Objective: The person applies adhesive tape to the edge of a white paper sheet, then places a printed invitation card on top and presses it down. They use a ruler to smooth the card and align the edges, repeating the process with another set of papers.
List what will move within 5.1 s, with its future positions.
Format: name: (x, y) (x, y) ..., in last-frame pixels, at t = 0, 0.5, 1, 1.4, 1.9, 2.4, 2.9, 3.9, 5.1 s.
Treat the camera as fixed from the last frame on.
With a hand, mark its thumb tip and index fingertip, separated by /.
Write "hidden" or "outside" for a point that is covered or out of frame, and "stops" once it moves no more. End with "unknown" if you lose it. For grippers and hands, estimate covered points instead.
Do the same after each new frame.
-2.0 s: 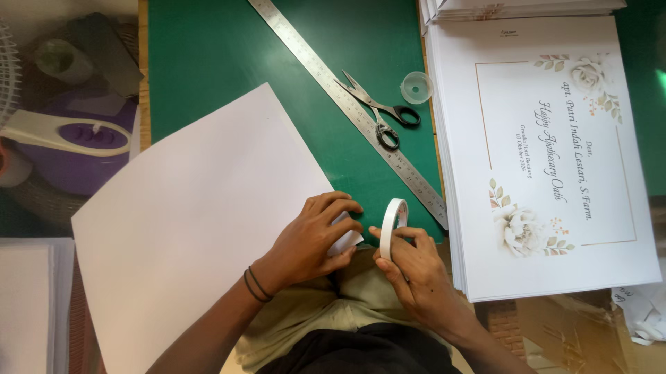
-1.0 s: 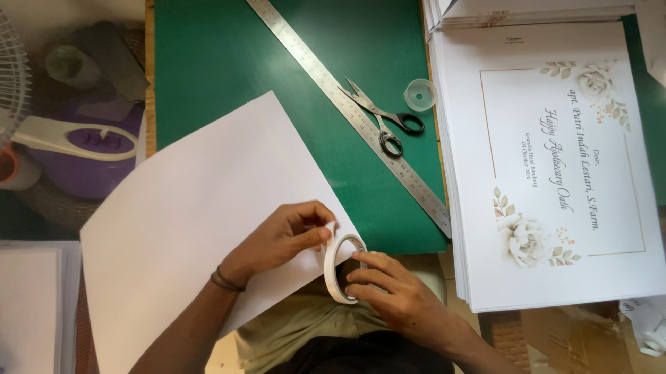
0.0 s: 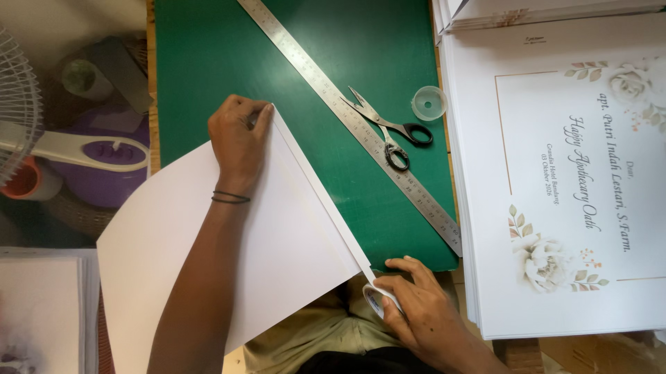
white double-sided tape roll: (382, 301) (383, 306) (381, 308) (376, 295) (377, 302) (372, 259) (372, 249) (370, 256) (400, 56)
black-handled scissors: (388, 128) (388, 128) (388, 128) (388, 128) (388, 128) (400, 134) (396, 203) (380, 134) (341, 195)
left hand: (271, 106)/(270, 107) (271, 101)/(261, 101) (270, 99)/(258, 96) (348, 255)/(360, 237) (364, 275)/(370, 260) (348, 247)/(344, 245) (347, 237)/(344, 238) (346, 240)/(344, 231) (319, 280)/(295, 238)
right hand: (385, 300)/(379, 284) (384, 297)/(381, 283) (381, 293)/(380, 280) (379, 292)/(377, 274) (397, 272)/(399, 244) (426, 154)/(416, 126) (436, 202)/(408, 180) (387, 176)/(400, 159) (327, 215)/(306, 191)

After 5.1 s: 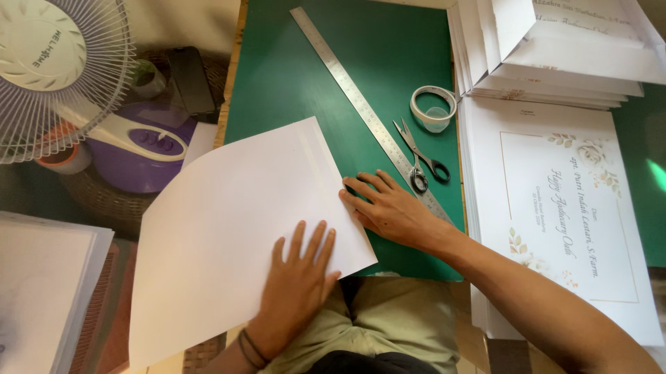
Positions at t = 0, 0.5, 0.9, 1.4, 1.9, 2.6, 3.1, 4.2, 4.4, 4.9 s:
white sheet with floral print: (248, 237) (255, 235) (223, 230) (248, 180) (263, 198) (358, 212) (394, 275) (401, 317) (401, 316) (321, 261)
white sheet with floral print: hidden hidden (330, 228) (376, 248) (392, 231) outside (386, 192) hidden hidden hidden
left hand: (340, 273)/(331, 228) (352, 275)/(360, 252) (289, 245)/(289, 225) (150, 281)/(159, 268) (145, 283)/(159, 278) (238, 255)/(230, 211) (230, 277)/(175, 235) (145, 311)/(200, 271) (133, 327)/(187, 263) (198, 109)/(202, 140)
right hand: (356, 216)/(344, 192) (355, 218)/(348, 193) (359, 219)/(342, 198) (438, 175)/(432, 162) (287, 339)/(281, 339) (499, 215)/(497, 186) (590, 247)/(583, 212) outside/(647, 277) outside/(655, 276) (374, 96)/(383, 104)

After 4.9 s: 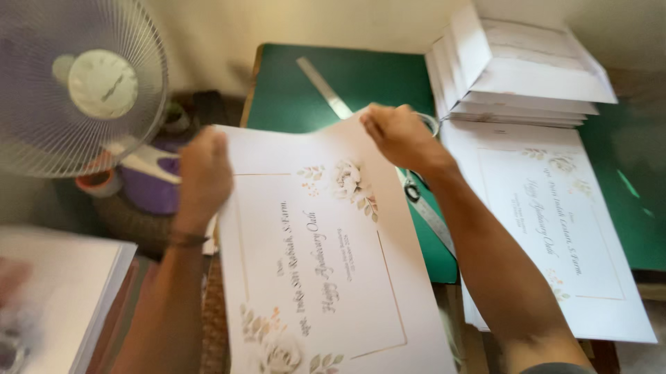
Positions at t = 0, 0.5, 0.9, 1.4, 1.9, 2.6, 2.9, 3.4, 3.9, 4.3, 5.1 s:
white sheet with floral print: (323, 260) (329, 263) (333, 261) (337, 256) (341, 268) (336, 257) stops
white sheet with floral print: hidden (336, 154) (352, 148) (355, 141) (308, 158) (302, 150) stops
left hand: (221, 131)/(222, 157) (248, 164)/(251, 171) (281, 165)/(282, 157) (274, 177)/(271, 160) (261, 195)/(248, 176) (270, 198)/(253, 172) (269, 197)/(254, 175) (269, 196)/(254, 174) (268, 198)/(253, 175) (268, 197)/(254, 175) (273, 196)/(256, 176)
right hand: (362, 118)/(370, 125) (312, 148)/(308, 147) (303, 161)/(294, 156) (315, 165)/(322, 161) (292, 193)/(291, 187) (244, 154)/(241, 153) (251, 157)/(258, 154) (255, 155)/(259, 157) (256, 162)/(262, 159) (264, 157)/(269, 155) (534, 178)/(548, 168)

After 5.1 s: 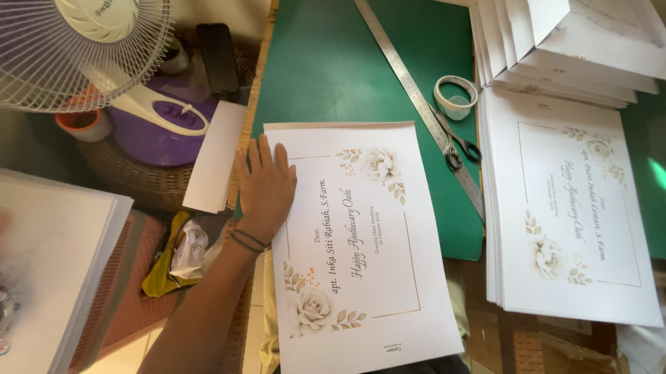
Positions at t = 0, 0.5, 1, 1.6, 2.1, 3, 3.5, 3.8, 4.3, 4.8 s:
white sheet with floral print: (356, 241) (348, 251) (352, 246) (349, 248) (336, 252) (340, 255) (346, 251) (344, 253) (353, 73) (366, 100)
white sheet with floral print: (339, 126) (333, 133) hidden hidden hidden hidden hidden hidden (314, 115) (342, 252)
left hand: (294, 168)/(277, 143) (295, 152)/(286, 139) (285, 161)/(272, 134) (306, 162)/(274, 133) (389, 136)/(390, 134) (362, 156)/(358, 137) (312, 182)/(283, 146) (303, 174)/(265, 140) (235, 150)/(242, 131) (268, 158)/(268, 144)
right hand: (581, 177)/(599, 169) (376, 149)/(378, 122) (376, 138)/(382, 138) (379, 170)/(396, 149) (388, 164)/(399, 153) (394, 167)/(400, 148) (373, 160)/(395, 142) (339, 189)/(334, 143) (358, 104)/(344, 86) (383, 223)/(382, 193)

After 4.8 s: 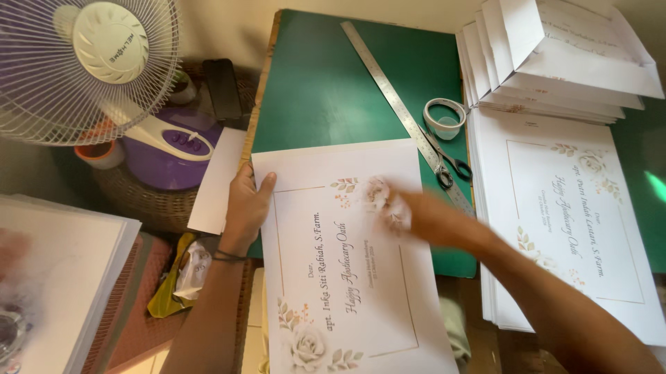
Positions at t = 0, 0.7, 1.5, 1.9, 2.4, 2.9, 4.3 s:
white sheet with floral print: (364, 115) (379, 142) (316, 154) (335, 156) (328, 145) stops
left hand: (274, 174)/(274, 161) (289, 168)/(275, 146) (277, 181)/(268, 160) (274, 193)/(261, 170) (280, 194)/(263, 170) (286, 196)/(264, 170) (293, 196)/(265, 168)
right hand: (385, 230)/(383, 202) (317, 157)/(311, 153) (360, 155)/(365, 154) (322, 189)/(311, 175) (262, 146)/(265, 147) (264, 146)/(261, 146) (264, 144)/(264, 140)

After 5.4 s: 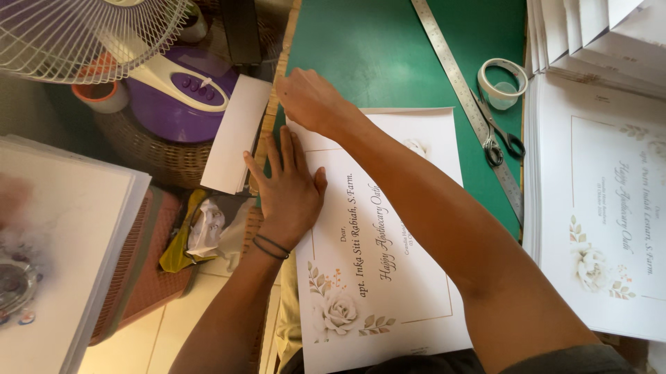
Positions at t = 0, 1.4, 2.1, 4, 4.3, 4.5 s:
thin white tape backing strip: hidden hidden (526, 140) (486, 127) hidden hidden
right hand: (290, 108)/(296, 101) (292, 112)/(295, 108) (503, 129)/(509, 132) (511, 130)/(519, 133) outside (630, 234)/(650, 233)

